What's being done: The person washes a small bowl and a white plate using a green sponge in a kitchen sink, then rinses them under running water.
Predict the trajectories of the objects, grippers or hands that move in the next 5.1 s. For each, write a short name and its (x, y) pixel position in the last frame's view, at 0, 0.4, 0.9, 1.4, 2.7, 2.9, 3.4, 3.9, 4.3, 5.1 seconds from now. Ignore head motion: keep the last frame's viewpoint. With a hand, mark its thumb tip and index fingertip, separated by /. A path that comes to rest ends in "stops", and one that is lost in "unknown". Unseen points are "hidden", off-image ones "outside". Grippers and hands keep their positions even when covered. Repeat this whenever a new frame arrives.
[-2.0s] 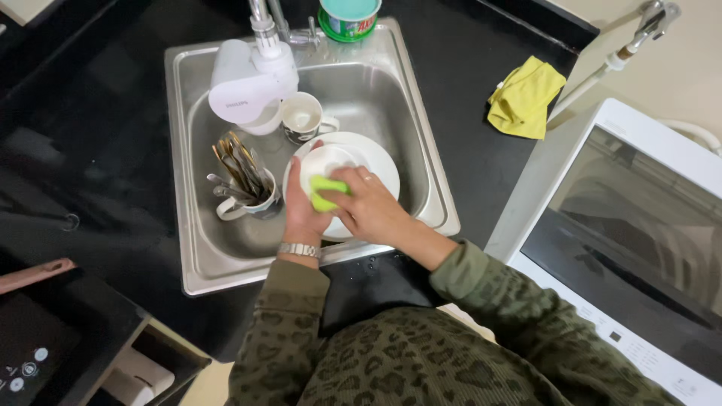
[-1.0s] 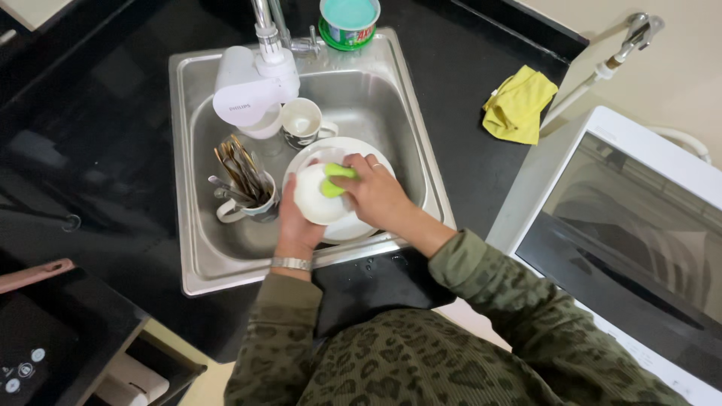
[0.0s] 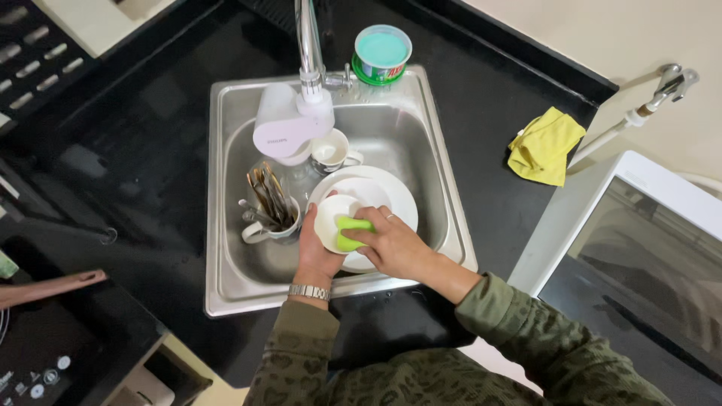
small white bowl: (341, 223) (343, 221) (364, 262) (372, 279) (347, 204) (339, 204) (355, 212) (361, 218) stops
green sponge: (352, 233) (361, 209) (382, 253) (386, 264) (342, 219) (370, 209) (371, 209) (364, 209) (359, 208) (355, 214)
left hand: (313, 203)/(335, 192) (316, 197)/(338, 189) (338, 236)/(362, 226) (346, 250)/(369, 241) (323, 182)/(344, 173) (309, 180)/(334, 173) (327, 188)/(351, 181) (333, 195)/(357, 186) (334, 196)/(356, 186) (334, 197)/(362, 189)
right hand: (360, 250)/(346, 235) (369, 226)/(357, 210) (391, 264)/(375, 252) (394, 276)/(379, 264) (348, 235)/(334, 222) (376, 226)/(361, 211) (379, 221)/(375, 217) (368, 228)/(358, 212) (362, 225)/(355, 211) (360, 233)/(350, 218)

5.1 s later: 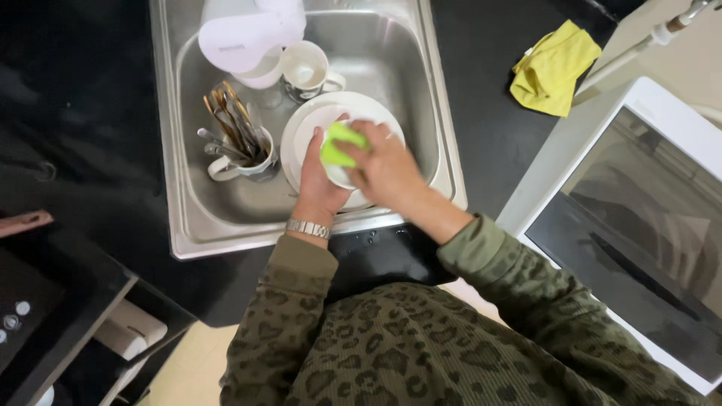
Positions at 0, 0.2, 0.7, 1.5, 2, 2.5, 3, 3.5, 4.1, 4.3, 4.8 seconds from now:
small white bowl: (349, 156) (339, 156) (344, 154) (324, 142) (336, 149) (334, 150) (331, 154) (341, 161) (326, 152) (342, 153) (329, 146)
green sponge: (341, 144) (338, 158) (335, 146) (336, 157) (341, 131) (331, 166) (349, 151) (351, 145) (341, 163) (330, 147) (337, 160)
left hand: (317, 125)/(349, 116) (310, 130)/(335, 118) (310, 124)/(342, 114) (290, 119)/(312, 101) (305, 119)/(333, 110) (302, 128)/(332, 119) (298, 129)/(325, 117) (309, 134)/(336, 125) (295, 128)/(320, 116) (312, 125)/(335, 115) (302, 123)/(321, 111)
right hand: (346, 166)/(335, 148) (348, 180)/(333, 163) (342, 165)/(330, 152) (345, 172)/(330, 164) (349, 148)/(338, 134) (342, 184)/(326, 171) (358, 169)/(346, 156) (356, 165)/(346, 149) (352, 181)/(336, 170) (337, 168)/(319, 150) (349, 181)/(334, 168)

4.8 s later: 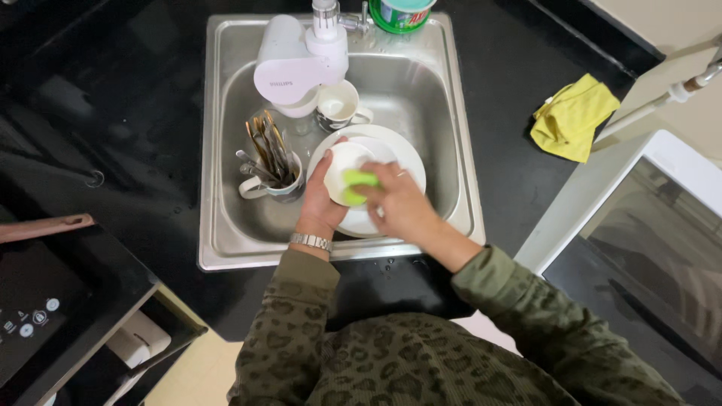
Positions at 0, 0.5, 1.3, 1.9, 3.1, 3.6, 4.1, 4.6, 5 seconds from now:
small white bowl: (351, 173) (356, 167) (359, 167) (347, 175) (349, 178) (355, 174) (359, 164) (350, 168) (356, 154)
green sponge: (359, 186) (369, 152) (364, 150) (366, 172) (359, 187) (371, 162) (348, 172) (359, 183) (401, 146)
left hand: (328, 150)/(346, 140) (334, 139)/(353, 129) (337, 136)/(358, 125) (321, 148)/(341, 138) (322, 151)/(351, 146) (328, 149)/(352, 140) (333, 144)/(353, 136) (326, 147)/(340, 138) (323, 147)/(333, 150)
right hand: (369, 207)/(355, 194) (374, 173)/(363, 152) (370, 170)/(359, 154) (374, 188)/(363, 180) (368, 205)/(355, 192) (378, 179)/(366, 165) (342, 200)/(335, 174) (365, 200)/(356, 182) (384, 149)/(386, 139)

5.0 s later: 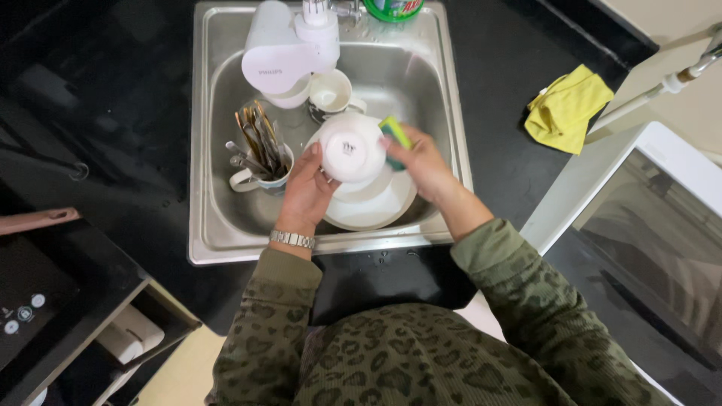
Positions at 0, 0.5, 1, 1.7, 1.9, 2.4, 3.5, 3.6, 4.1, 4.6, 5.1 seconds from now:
small white bowl: (350, 148) (356, 138) (360, 140) (367, 150) (359, 136) (356, 134) (371, 155) (365, 148) (367, 152) (360, 150) (357, 147)
green sponge: (395, 140) (381, 117) (376, 101) (369, 101) (374, 120) (357, 159) (379, 111) (393, 114) (391, 107) (397, 120) (372, 148)
left hand: (316, 141)/(326, 144) (335, 145)/(336, 145) (339, 154)/(339, 152) (343, 161)/(341, 159) (342, 148)/(341, 148) (331, 151)/(333, 154) (354, 162)/(352, 165) (349, 156)/(348, 157) (348, 164)/(349, 164) (332, 161)/(337, 162) (335, 158)/(336, 159)
right hand: (378, 143)/(380, 132) (389, 127)/(378, 122) (383, 116)/(380, 111) (379, 112)/(374, 114) (384, 132)/(376, 127) (353, 178)/(350, 158) (384, 128)/(380, 118) (394, 132)/(394, 119) (399, 117)/(394, 111) (399, 140)/(398, 128) (371, 163)/(370, 159)

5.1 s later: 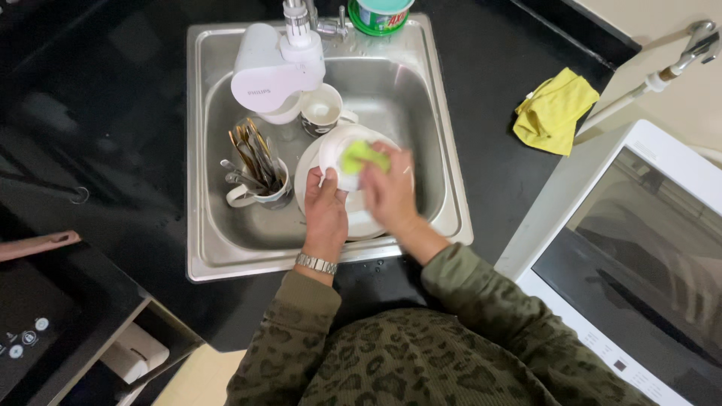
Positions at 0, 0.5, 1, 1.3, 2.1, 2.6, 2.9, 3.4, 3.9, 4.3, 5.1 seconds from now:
green sponge: (362, 158) (355, 162) (368, 157) (337, 169) (360, 125) (366, 132) (350, 123) (356, 148) (361, 135) (367, 127) (360, 177)
left hand: (328, 169)/(329, 170) (330, 168)/(329, 168) (322, 165)/(324, 164) (345, 176)/(338, 161) (327, 173)/(325, 175) (325, 173)/(325, 173) (342, 181)/(338, 177) (324, 174)/(325, 176) (323, 169)/(323, 168) (330, 172)/(330, 171) (322, 175)/(324, 174)
right hand: (362, 173)/(361, 169) (355, 176)/(345, 161) (372, 173)/(365, 161) (339, 184)/(330, 176) (358, 142)/(351, 129) (365, 149)/(362, 134) (348, 139)/(339, 131) (351, 164)/(345, 155) (359, 150)/(350, 134) (362, 142)/(357, 124) (356, 196)/(355, 172)

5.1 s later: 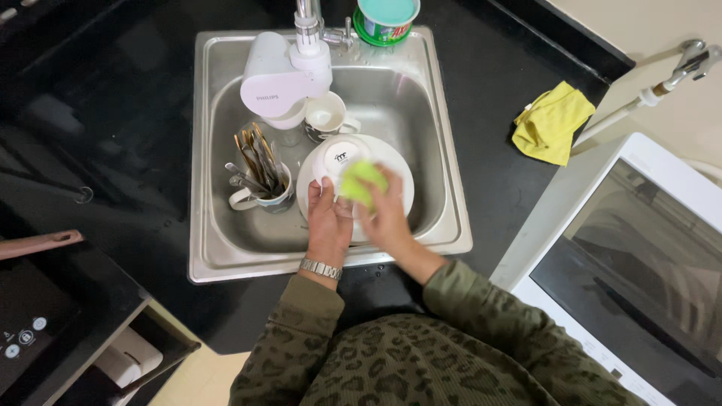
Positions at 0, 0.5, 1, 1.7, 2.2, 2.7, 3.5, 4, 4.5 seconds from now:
small white bowl: (342, 164) (352, 165) (353, 170) (340, 162) (346, 164) (359, 168) (361, 180) (347, 165) (354, 170)
green sponge: (362, 183) (355, 181) (362, 158) (374, 164) (375, 166) (375, 156) (358, 188) (371, 183) (364, 159)
left hand: (324, 180)/(326, 179) (332, 178)/(333, 179) (335, 182)/(334, 183) (322, 176)/(324, 176) (329, 175)/(329, 176) (342, 182)/(342, 182) (353, 191)/(350, 182) (331, 180)/(331, 180) (335, 186)/(333, 187)
right hand: (358, 202)/(357, 177) (353, 201)/(345, 185) (359, 173)/(357, 168) (370, 182)/(372, 159) (365, 186)/(369, 160) (371, 171)/(362, 151) (355, 210)/(347, 188) (367, 200)/(368, 175) (365, 175)/(355, 158)

